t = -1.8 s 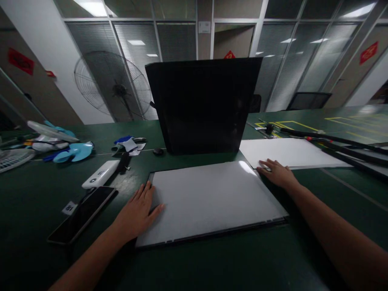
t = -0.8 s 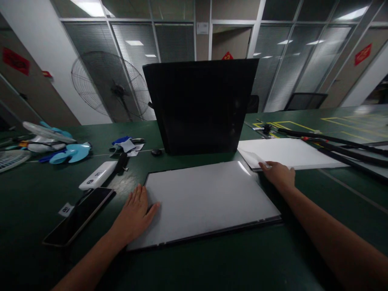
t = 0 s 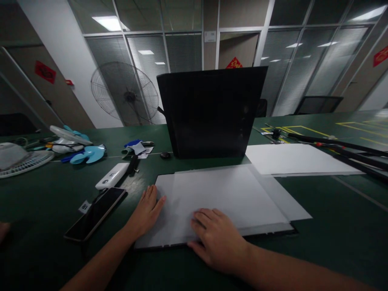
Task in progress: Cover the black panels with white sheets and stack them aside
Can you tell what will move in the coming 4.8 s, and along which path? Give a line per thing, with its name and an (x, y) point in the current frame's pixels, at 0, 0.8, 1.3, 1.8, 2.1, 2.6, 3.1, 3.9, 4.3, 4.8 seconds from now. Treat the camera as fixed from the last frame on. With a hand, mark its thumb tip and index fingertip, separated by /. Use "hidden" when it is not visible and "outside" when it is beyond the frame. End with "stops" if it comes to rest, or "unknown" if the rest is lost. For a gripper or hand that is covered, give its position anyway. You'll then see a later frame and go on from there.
translucent white sheet: (233, 196) (211, 205) (211, 205) (211, 205) (211, 205) (211, 205) hidden hidden hidden hidden
opaque white sheet: (296, 159) (296, 159) (296, 159) (309, 163) (310, 166) (265, 212) (216, 204) (212, 206) stops
translucent white sheet: hidden hidden hidden hidden hidden (300, 161) (300, 161) (300, 161) (319, 168) (272, 180)
left hand: (163, 199)/(158, 187) (166, 206)/(160, 188) stops
right hand: (190, 245)/(190, 226) (268, 174)/(270, 164) (269, 174)/(270, 171) (279, 168)/(282, 170) (280, 166)/(284, 166) (199, 233)/(199, 227) (160, 250)/(166, 248) (269, 175)/(275, 166) (281, 169)/(288, 172) (242, 193)/(235, 183)

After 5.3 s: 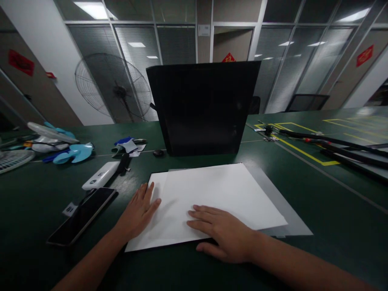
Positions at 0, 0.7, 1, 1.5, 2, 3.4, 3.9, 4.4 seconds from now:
black flat panel: (204, 205) (204, 205) (204, 205) (204, 205) (203, 207) (224, 201) (282, 178) (314, 166)
opaque white sheet: (204, 203) (204, 203) (204, 203) (204, 203) (203, 205) (224, 200) (283, 173) (311, 161)
translucent white sheet: (233, 200) (208, 201) (204, 202) (205, 203) (204, 203) (224, 197) (278, 174) (311, 159)
right hand: (199, 253)/(187, 224) (208, 221)/(207, 198) (207, 226)/(204, 202) (205, 255)/(197, 206) (205, 248)/(202, 242) (262, 223)/(247, 217) unknown

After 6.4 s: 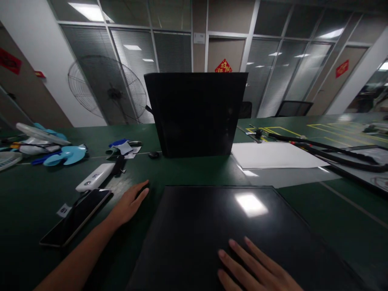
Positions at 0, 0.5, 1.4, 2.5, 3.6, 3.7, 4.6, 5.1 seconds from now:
black flat panel: (233, 242) (188, 203) (196, 200) stops
glossy grey film sheet: (288, 176) (288, 176) (300, 177) (198, 198) (198, 198) (198, 198) (198, 198) hidden
translucent white sheet: hidden hidden hidden hidden (279, 160) (280, 161) (202, 195) (198, 199)
left hand: (148, 189)/(148, 182) (151, 198)/(147, 185) (166, 210)/(159, 187) (158, 204)/(157, 189) (154, 202)/(152, 186) (154, 199)/(150, 183) (138, 190)/(146, 182) (146, 195)/(147, 185)
right hand: outside/(209, 263) (215, 192)/(207, 180) (263, 166)/(262, 161) (250, 164)/(257, 162) (252, 165)/(260, 162) (256, 164)/(263, 163) (162, 225)/(156, 207) (161, 219)/(165, 196)

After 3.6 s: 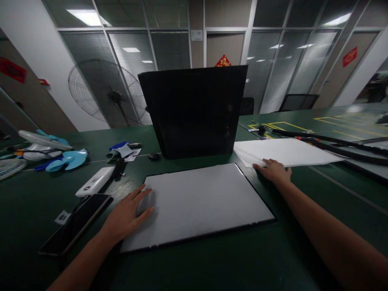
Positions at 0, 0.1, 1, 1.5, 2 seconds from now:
translucent white sheet: (285, 158) (286, 158) (202, 198) (198, 202) (198, 202)
left hand: (152, 207)/(150, 190) (152, 204)/(148, 187) (135, 195)/(144, 186) (144, 200)/(145, 189) (147, 198)/(146, 189)
right hand: (255, 164)/(264, 160) (259, 163)/(267, 162) (159, 233)/(154, 213) (157, 228)/(162, 201) (254, 164)/(260, 159)

